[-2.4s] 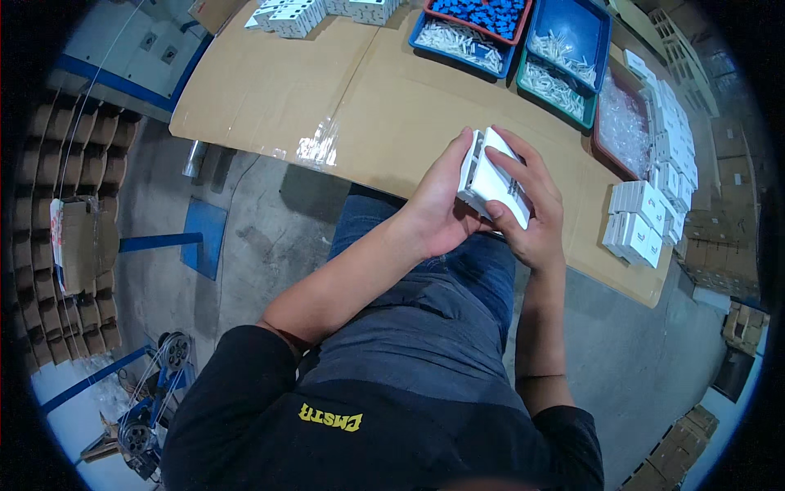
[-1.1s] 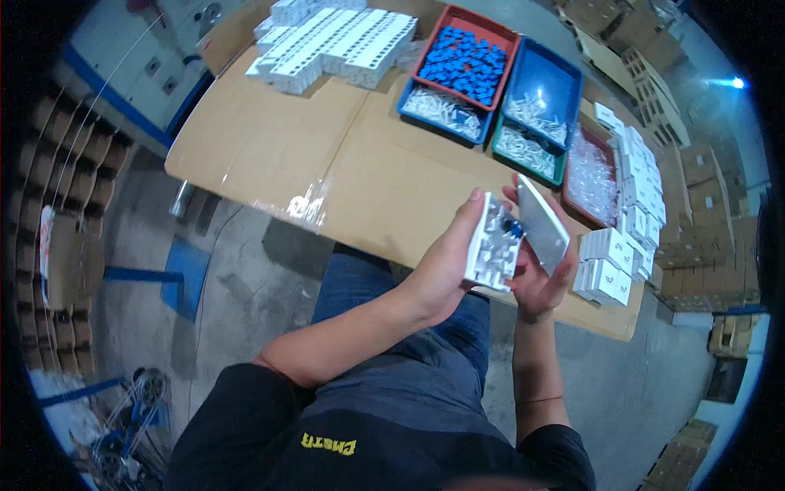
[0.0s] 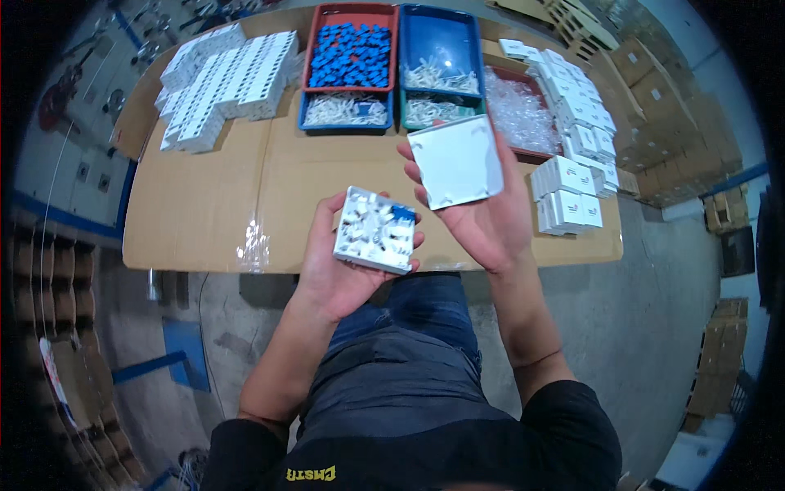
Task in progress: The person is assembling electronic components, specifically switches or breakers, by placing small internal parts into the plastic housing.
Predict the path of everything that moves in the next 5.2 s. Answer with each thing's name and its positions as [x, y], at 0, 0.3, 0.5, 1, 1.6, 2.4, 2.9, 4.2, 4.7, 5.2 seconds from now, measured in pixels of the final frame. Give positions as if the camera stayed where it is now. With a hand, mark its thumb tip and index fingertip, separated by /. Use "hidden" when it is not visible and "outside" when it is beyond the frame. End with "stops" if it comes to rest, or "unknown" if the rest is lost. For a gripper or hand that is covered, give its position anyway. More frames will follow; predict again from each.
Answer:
white square plastic housing base: [375, 230] [376, 228] [374, 231] [378, 244] [389, 251] [389, 255] [384, 210] [393, 232] [401, 226] [395, 187]
white square housing lid with logo: [456, 162] [406, 216] [399, 215] [387, 234] [399, 240] [402, 240] [381, 204] [395, 245] [403, 238] [398, 201]
left hand: [342, 192]/[391, 192] [347, 188]/[396, 191] [345, 191]/[392, 196] [356, 194]/[400, 197] [364, 203]/[404, 200] [355, 191]/[414, 193] [345, 203]/[374, 188] [388, 255]/[384, 226] [389, 251]/[381, 210] [378, 218]/[373, 173]
right hand: [504, 139]/[434, 126] [395, 254]/[390, 186] [389, 249]/[384, 186] [382, 268]/[371, 211] [395, 280]/[382, 220] [396, 280]/[388, 222] [388, 239]/[418, 173] [404, 250]/[406, 223] [412, 244]/[416, 217] [409, 220]/[415, 175]

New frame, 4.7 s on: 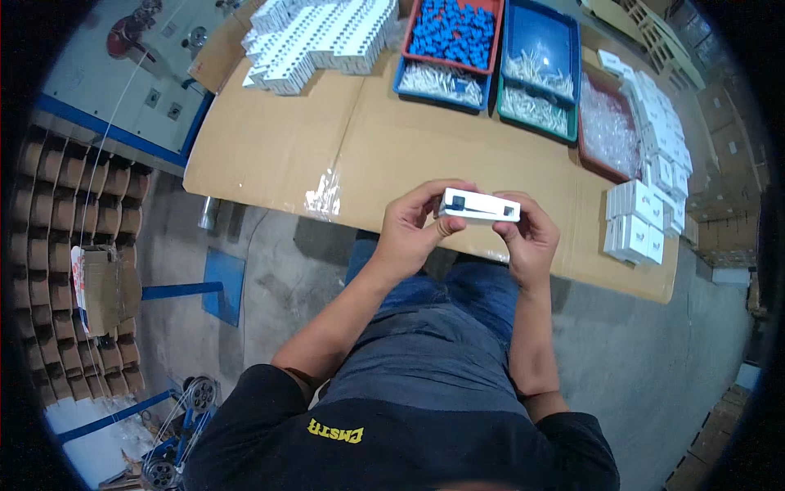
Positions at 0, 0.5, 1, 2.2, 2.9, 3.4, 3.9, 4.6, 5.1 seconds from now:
white square plastic housing base: [481, 203] [490, 160] [495, 146] [479, 174] [470, 146] [462, 121] [515, 154] [415, 111] [356, 0]
white square housing lid with logo: [480, 215] [489, 175] [495, 162] [476, 185] [465, 170] [457, 149] hidden hidden hidden
left hand: [466, 224]/[463, 182] [469, 185]/[470, 142] [482, 176]/[481, 125] [464, 187]/[464, 148] [443, 141]/[450, 129] [450, 151]/[439, 123] [387, 161]/[412, 150] [304, 147]/[295, 141] [313, 146]/[302, 140]
right hand: [486, 223]/[495, 198] [496, 197]/[509, 154] [502, 180]/[516, 142] [486, 196]/[496, 161] [478, 173]/[483, 150] [474, 161]/[482, 140] [526, 156]/[498, 128] [424, 108]/[420, 106] [360, 2]/outside

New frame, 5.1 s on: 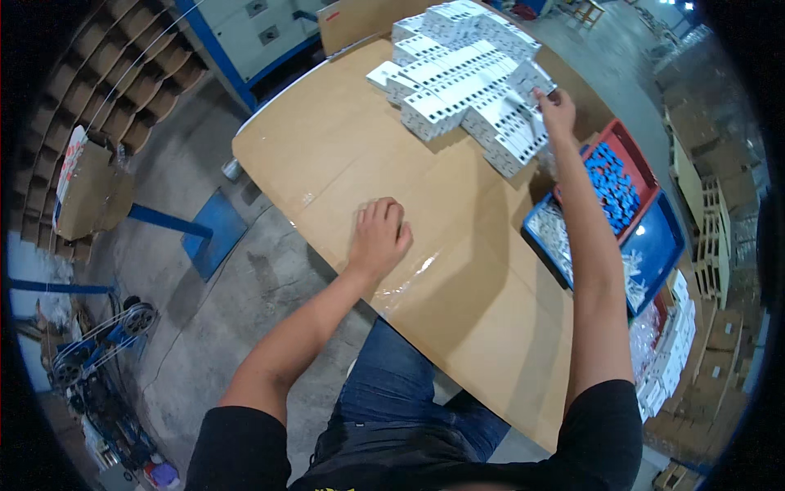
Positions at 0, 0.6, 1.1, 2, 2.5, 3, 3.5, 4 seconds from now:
white square plastic housing base: [532, 83] [502, 42] [497, 37] hidden hidden hidden hidden hidden
left hand: [408, 225]/[402, 210] [404, 233]/[396, 215] [402, 240]/[394, 218] [402, 224]/[393, 207] [438, 241]/[433, 220] [472, 328]/[472, 314] [456, 305]/[455, 290] [469, 345]/[475, 332]
right hand: [537, 91]/[546, 91] [497, 40]/[510, 44] [489, 37]/[497, 44] [521, 273]/[515, 273] [527, 360]/[520, 357] [483, 375]/[484, 367] [482, 369]/[483, 361] [594, 407]/[603, 407]

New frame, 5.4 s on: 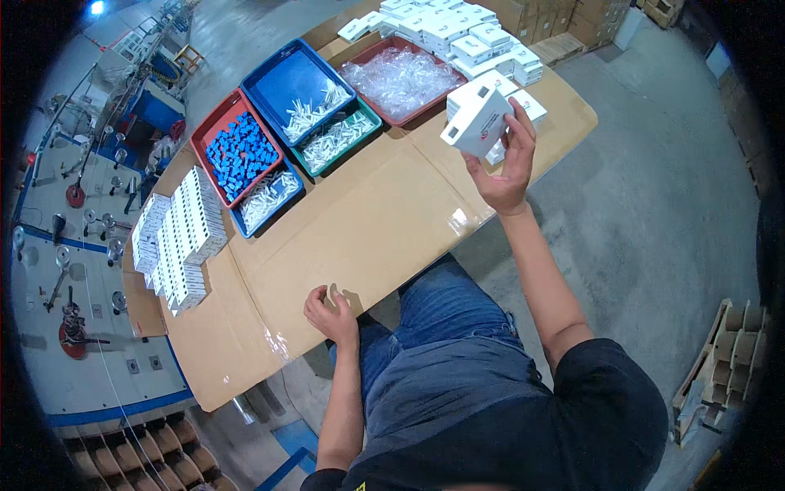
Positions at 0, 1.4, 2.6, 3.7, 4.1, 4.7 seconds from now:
white square plastic housing with lid: [478, 120] [342, 259] [325, 248] [314, 286] [306, 287] [288, 281]
left hand: [334, 294]/[323, 289] [300, 262]/[341, 242] [308, 244]/[340, 229] [296, 280]/[325, 259] [280, 289]/[316, 263] [276, 280]/[301, 263]
right hand: [463, 153]/[508, 115] [360, 262]/[355, 249] [327, 272]/[309, 229] [328, 307]/[293, 270] [318, 314]/[295, 274] [301, 317]/[276, 265]

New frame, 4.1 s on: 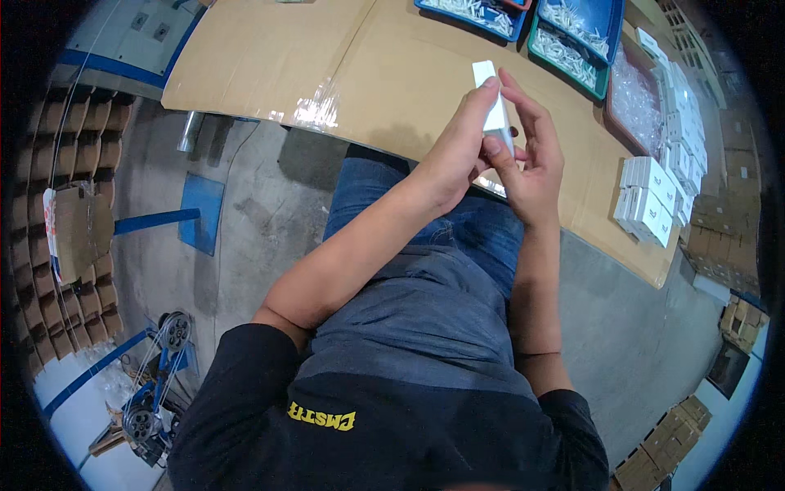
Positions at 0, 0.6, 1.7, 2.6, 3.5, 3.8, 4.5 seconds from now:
white square plastic housing with lid: [494, 108] [507, 87] [528, 103] [516, 101] [487, 104] [497, 117] [500, 102]
left hand: [486, 80]/[506, 105] [495, 71]/[513, 90] [528, 86]/[528, 89] [509, 86]/[515, 93] [503, 118]/[481, 61] [490, 115]/[482, 59] [502, 105]/[505, 91]
right hand: [479, 140]/[504, 89] [506, 131]/[518, 66] [540, 154]/[537, 80] [535, 145]/[522, 77] [516, 100]/[490, 76] [500, 123]/[503, 77] [498, 139]/[510, 75]

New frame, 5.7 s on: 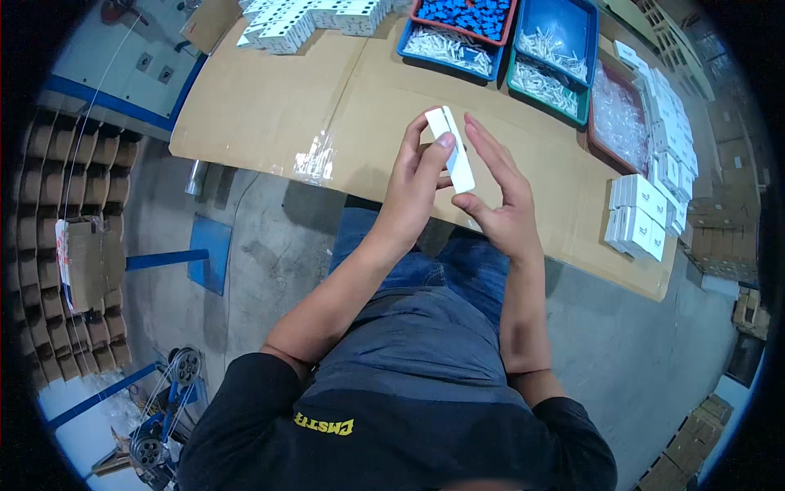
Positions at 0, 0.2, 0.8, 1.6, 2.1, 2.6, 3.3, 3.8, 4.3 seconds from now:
white square plastic housing with lid: [451, 149] [453, 148] [464, 156] [463, 147] [441, 151] [468, 151] [492, 169] [501, 182] [463, 139]
left hand: [449, 136]/[438, 115] [455, 140]/[448, 114] [462, 150]/[473, 125] [452, 139]/[458, 119] [450, 165]/[410, 104] [479, 167]/[441, 115] [504, 215]/[473, 119] [501, 213]/[499, 142] [449, 123]/[459, 120]
right hand: [447, 205]/[469, 127] [439, 211]/[462, 127] [470, 209]/[477, 121] [486, 183]/[469, 122] [469, 182]/[469, 124] [501, 198]/[489, 132] [534, 223]/[502, 130] [547, 219]/[514, 135] [491, 170]/[487, 136]

